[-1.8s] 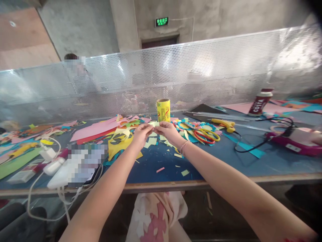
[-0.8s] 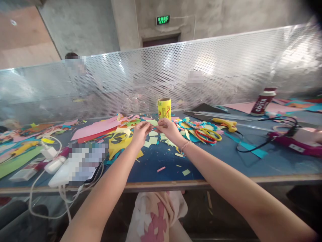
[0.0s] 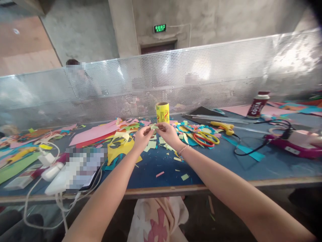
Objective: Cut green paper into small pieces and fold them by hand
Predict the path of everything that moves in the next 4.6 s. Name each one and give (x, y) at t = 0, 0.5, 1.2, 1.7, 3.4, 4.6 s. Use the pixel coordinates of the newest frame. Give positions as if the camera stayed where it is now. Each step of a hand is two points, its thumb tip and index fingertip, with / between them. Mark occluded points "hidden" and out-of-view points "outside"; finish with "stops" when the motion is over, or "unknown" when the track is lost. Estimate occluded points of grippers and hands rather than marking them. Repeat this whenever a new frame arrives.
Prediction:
small light green paper piece: (154, 127) (154, 128) (154, 130) (154, 130) (142, 126) (143, 125)
red and yellow scissors: (200, 137) (200, 137) (200, 137) (200, 137) (199, 138) (162, 138)
left hand: (156, 130)/(154, 127) (153, 132)/(154, 128) (153, 131)/(152, 129) (156, 133)/(154, 131) (144, 126)/(142, 125) (147, 124)/(145, 125)
right hand: (157, 129)/(155, 126) (158, 128)/(157, 121) (158, 127)/(158, 125) (158, 128)/(158, 124) (195, 135)/(198, 136) (154, 137)/(159, 140)

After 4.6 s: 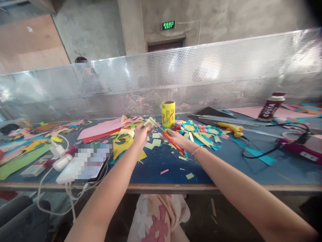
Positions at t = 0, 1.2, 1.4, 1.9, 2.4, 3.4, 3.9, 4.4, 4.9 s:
small light green paper piece: (149, 123) (151, 124) (152, 124) (153, 125) (154, 125) (161, 129) (161, 130) (163, 132) (161, 130)
red and yellow scissors: (168, 137) (168, 137) (169, 137) (169, 137) (174, 141) stops
left hand: (153, 122)/(151, 123) (154, 124)/(152, 124) (156, 125)/(153, 125) (156, 125)/(153, 126) (155, 128)/(152, 129) (160, 129)/(158, 129) (160, 131)/(161, 129) stops
right hand: (159, 136)/(165, 139) (158, 135)/(168, 141) (159, 134)/(167, 140) (158, 135)/(167, 141) (171, 135)/(174, 134) (164, 130)/(164, 133) (164, 130)/(163, 129) (166, 128)/(165, 128) (162, 129)/(163, 130)

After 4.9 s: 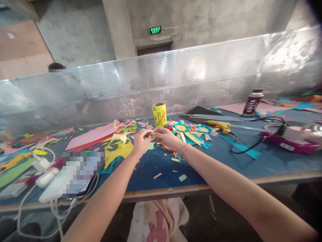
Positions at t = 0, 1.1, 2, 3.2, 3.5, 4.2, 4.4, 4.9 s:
left hand: (151, 135)/(154, 132) (151, 133)/(150, 132) (153, 133)/(152, 134) (147, 130)/(147, 131) (153, 137)/(156, 133) (149, 131)/(148, 132) (149, 132)/(148, 132) (147, 131)/(144, 131)
right hand: (152, 133)/(154, 133) (152, 135)/(153, 132) (152, 135)/(153, 133) (158, 130)/(155, 128) (155, 132)/(154, 132) (155, 135)/(154, 129) (155, 135)/(153, 130) (170, 145)/(171, 140)

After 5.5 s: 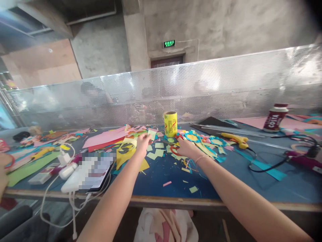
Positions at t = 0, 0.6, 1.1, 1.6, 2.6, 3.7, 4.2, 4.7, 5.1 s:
red and yellow scissors: (176, 146) (170, 141) (170, 138) (170, 139) (171, 144) (171, 144) (171, 144) (172, 143) (174, 144)
right hand: (175, 148)/(178, 143) (167, 143)/(170, 138) (169, 140)/(173, 135) (168, 139)/(171, 135) (167, 144)/(165, 139) (166, 144)/(165, 142) stops

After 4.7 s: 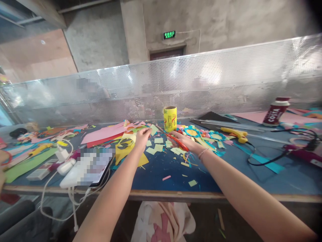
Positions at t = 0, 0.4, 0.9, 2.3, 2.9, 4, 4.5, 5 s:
small light green paper piece: (153, 130) (155, 130) (156, 130) (157, 131) (162, 136) stops
red and yellow scissors: (172, 138) (173, 139) (174, 139) hidden (175, 148) stops
left hand: (152, 129)/(152, 130) (154, 129)/(154, 131) (153, 129)/(154, 131) (156, 132)/(155, 132) (162, 136)/(160, 135) (162, 137)/(158, 136) (160, 137)/(160, 136) (163, 136)/(159, 135)

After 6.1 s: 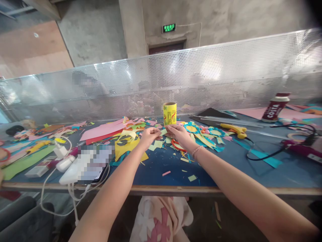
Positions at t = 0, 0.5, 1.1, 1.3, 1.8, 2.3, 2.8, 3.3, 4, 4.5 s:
small light green paper piece: (164, 132) (165, 133) (164, 135) (164, 135) (158, 127) (149, 124) (149, 124) (151, 125) (151, 125) (154, 127)
red and yellow scissors: (175, 144) (175, 144) (175, 144) (175, 144) (175, 142) (176, 136) (168, 136) (167, 138) stops
left hand: (163, 132)/(160, 132) (165, 134)/(161, 133) (166, 135)/(162, 134) (166, 135)/(162, 135) (158, 128)/(156, 131) (153, 126)/(151, 126) (151, 125)/(148, 126) (151, 124)/(150, 127) (150, 124)/(149, 126) (155, 126)/(152, 128)
right hand: (166, 127)/(165, 128) (164, 130)/(165, 133) (163, 131)/(164, 134) (163, 131)/(164, 135) (174, 139)/(177, 136) (171, 134)/(175, 137) (163, 137)/(168, 134) (159, 139)/(165, 138) (160, 136)/(165, 139) (162, 136)/(165, 138)

